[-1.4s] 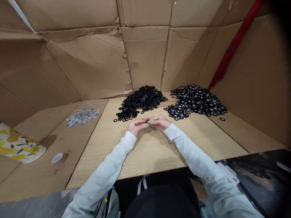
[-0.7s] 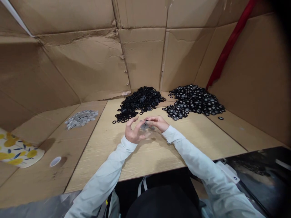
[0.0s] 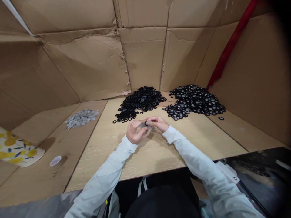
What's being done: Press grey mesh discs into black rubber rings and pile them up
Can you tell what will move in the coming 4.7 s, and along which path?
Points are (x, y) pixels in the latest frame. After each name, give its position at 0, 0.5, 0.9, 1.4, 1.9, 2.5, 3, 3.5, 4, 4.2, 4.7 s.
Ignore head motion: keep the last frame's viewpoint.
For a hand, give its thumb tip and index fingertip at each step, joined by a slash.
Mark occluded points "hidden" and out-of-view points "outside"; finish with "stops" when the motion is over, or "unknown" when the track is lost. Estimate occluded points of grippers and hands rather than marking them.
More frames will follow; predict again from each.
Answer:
left hand: (148, 130)/(147, 130) (148, 130)/(148, 128) (148, 134)/(151, 133) (148, 133)/(151, 134) (145, 123)/(144, 121) (146, 124)/(145, 120) (148, 124)/(147, 124) (148, 123)/(145, 124) (148, 123)/(146, 124) (149, 123)/(146, 122) (148, 125)/(148, 122)

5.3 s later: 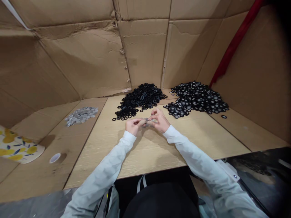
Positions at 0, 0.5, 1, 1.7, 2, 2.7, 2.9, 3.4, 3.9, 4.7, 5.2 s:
black rubber ring: (147, 120) (146, 120) (146, 117) (155, 120) (150, 120) (143, 112) (143, 115) (142, 112) (144, 115) stops
grey mesh disc: (147, 121) (146, 120) (146, 117) (155, 120) (150, 121) (146, 116) (145, 115) (142, 112) (144, 115) stops
left hand: (146, 121)/(146, 120) (145, 119)/(145, 119) (143, 118)/(143, 116) (131, 112)/(131, 111) (138, 117)/(138, 114) (141, 114)/(140, 112) (142, 117)/(141, 113) (141, 115)/(140, 112) (143, 117)/(143, 116) stops
right hand: (147, 122)/(147, 121) (146, 123)/(145, 121) (145, 118)/(145, 118) (151, 119)/(152, 121) (148, 120)/(149, 121) (143, 115)/(142, 115) (143, 116)/(141, 116) (142, 113)/(142, 114) (143, 115)/(144, 116) stops

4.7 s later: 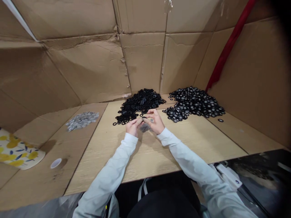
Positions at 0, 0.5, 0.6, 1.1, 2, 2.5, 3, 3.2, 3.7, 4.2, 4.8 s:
left hand: (144, 119)/(142, 118) (144, 120)/(143, 120) (144, 120)/(142, 119) (146, 122)/(143, 120) (145, 120)/(144, 120) (144, 120)/(144, 120) (141, 120)/(145, 123) (141, 120)/(146, 123) (141, 120)/(147, 124) (142, 122)/(146, 124) (127, 124)/(127, 121)
right hand: (144, 119)/(144, 119) (145, 119)/(145, 119) (144, 120)/(144, 120) (146, 117)/(146, 119) (146, 118)/(146, 119) (145, 118)/(145, 120) (144, 120)/(144, 122) (144, 120)/(144, 122) (143, 123)/(143, 122) (145, 123)/(143, 123) (176, 110)/(175, 109)

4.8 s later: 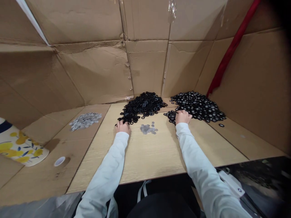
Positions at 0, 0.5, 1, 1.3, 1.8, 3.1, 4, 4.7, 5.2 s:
black rubber ring: hidden hidden (140, 124) (139, 123) (139, 125) (145, 127) (149, 126) (147, 124) (147, 123)
left hand: (129, 126)/(129, 123) (128, 126)/(129, 125) (141, 123)/(142, 124) (139, 120)/(140, 123) (141, 123)/(142, 125) (143, 124)/(145, 127) (149, 128)/(149, 128) (150, 128)/(148, 126) (148, 125)/(146, 124)
right hand: (178, 114)/(176, 112) (170, 117)/(170, 115) (153, 127)/(149, 126) (152, 128)/(150, 125) (150, 128)/(149, 127) (147, 126)/(147, 125) (148, 127)/(148, 126) (147, 125)/(148, 126) (147, 124)/(148, 125)

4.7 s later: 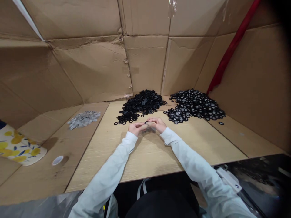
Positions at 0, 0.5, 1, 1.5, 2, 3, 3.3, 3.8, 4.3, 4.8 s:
left hand: (149, 126)/(147, 125) (147, 123)/(145, 122) (150, 124)/(148, 124) (147, 124)/(147, 122) (146, 125)/(146, 121) (144, 122)/(143, 119) (145, 123)/(143, 120) (147, 123)/(147, 123) stops

